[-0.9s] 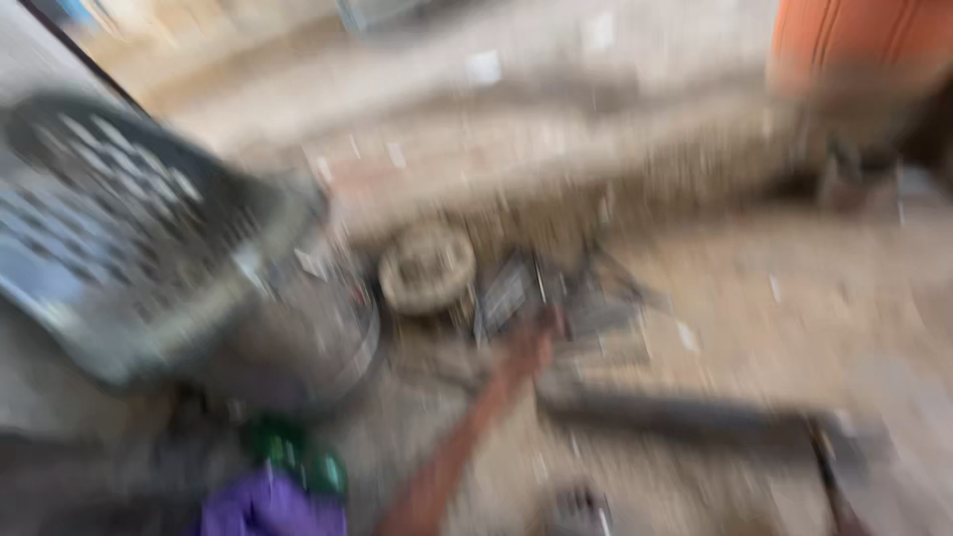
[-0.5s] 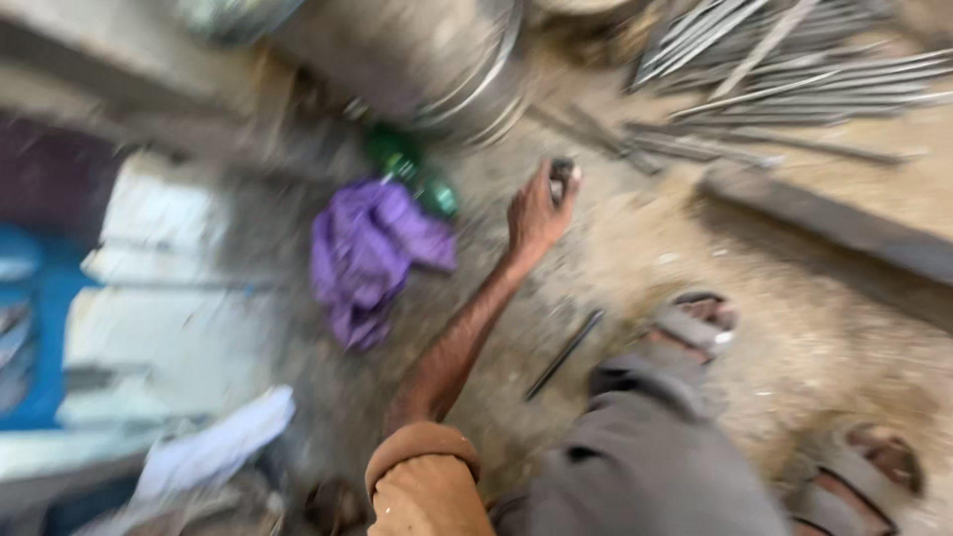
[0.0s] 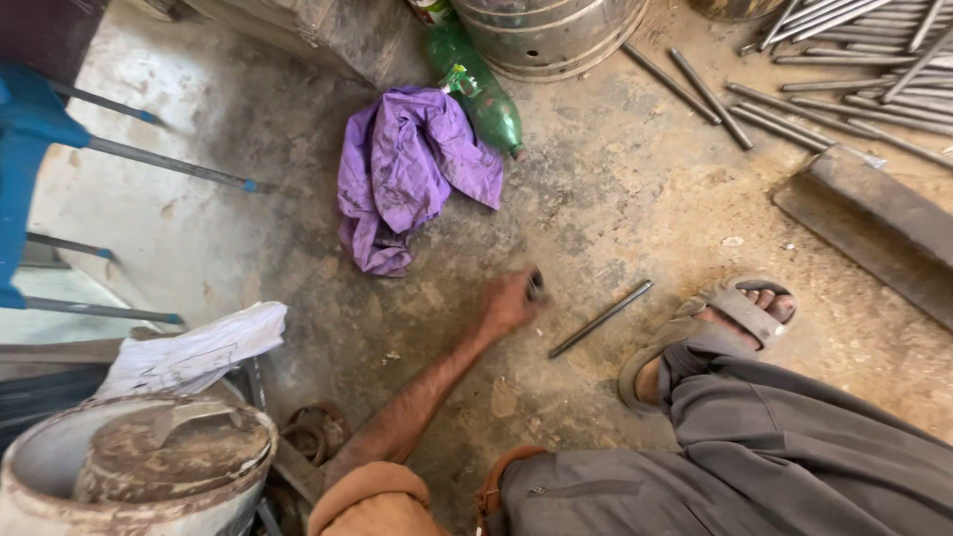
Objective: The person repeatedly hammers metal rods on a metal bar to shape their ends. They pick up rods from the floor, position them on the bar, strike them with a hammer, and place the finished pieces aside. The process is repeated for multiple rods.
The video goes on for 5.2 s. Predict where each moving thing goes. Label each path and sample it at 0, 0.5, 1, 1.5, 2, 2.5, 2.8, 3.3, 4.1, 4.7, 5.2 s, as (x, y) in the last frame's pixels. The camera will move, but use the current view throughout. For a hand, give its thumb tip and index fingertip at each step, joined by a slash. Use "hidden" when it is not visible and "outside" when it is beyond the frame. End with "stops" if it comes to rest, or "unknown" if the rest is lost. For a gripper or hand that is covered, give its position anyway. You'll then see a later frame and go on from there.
thin metal rod: (600, 319) (612, 304) (808, 282) outside (905, 245) (895, 306) (863, 287) (875, 293) (866, 290) (879, 296) (881, 286)
left hand: (548, 305)/(531, 287) (591, 344)/(583, 337) (771, 248)/(812, 260) outside (862, 269)/(894, 289) (803, 289)/(815, 272) (778, 278)/(769, 270) (793, 284)/(765, 281) (796, 284)/(797, 264) (794, 282)/(784, 268) (788, 275)/(781, 261)

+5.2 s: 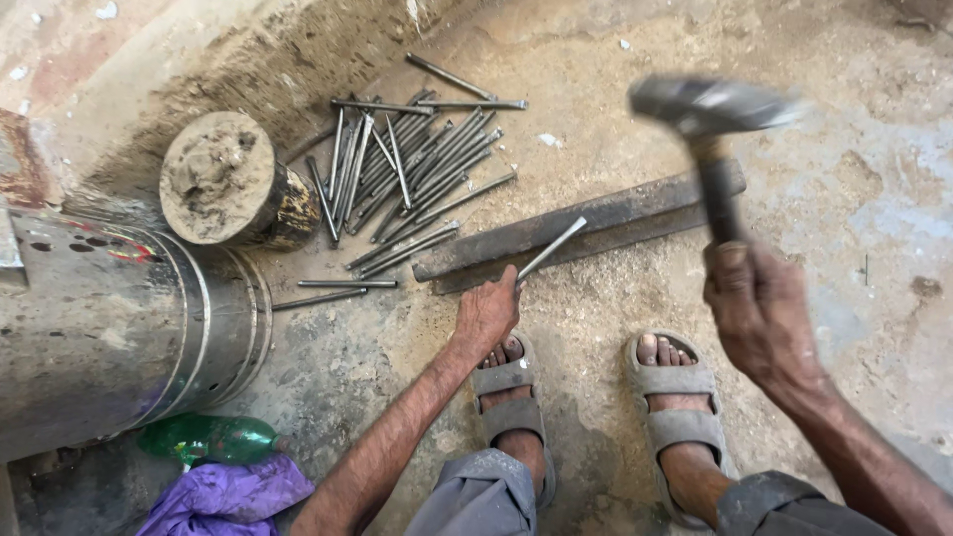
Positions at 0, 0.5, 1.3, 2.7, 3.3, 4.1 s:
thin metal rod: (546, 253) (550, 248) (552, 243) (537, 241) (537, 249) (521, 318)
hammer with dark handle: (718, 186) (687, 133) (641, 210) (621, 237) (628, 225) (622, 256)
left hand: (519, 288)/(507, 285) (515, 287)/(510, 282) (518, 283)/(511, 276) (504, 278)/(494, 275) (498, 277)/(494, 271) (513, 327)/(510, 324)
right hand: (721, 260)/(703, 272) (710, 215)/(706, 227) (661, 246)/(677, 263) (640, 263)/(655, 283) (650, 252)/(668, 271) (642, 284)/(656, 303)

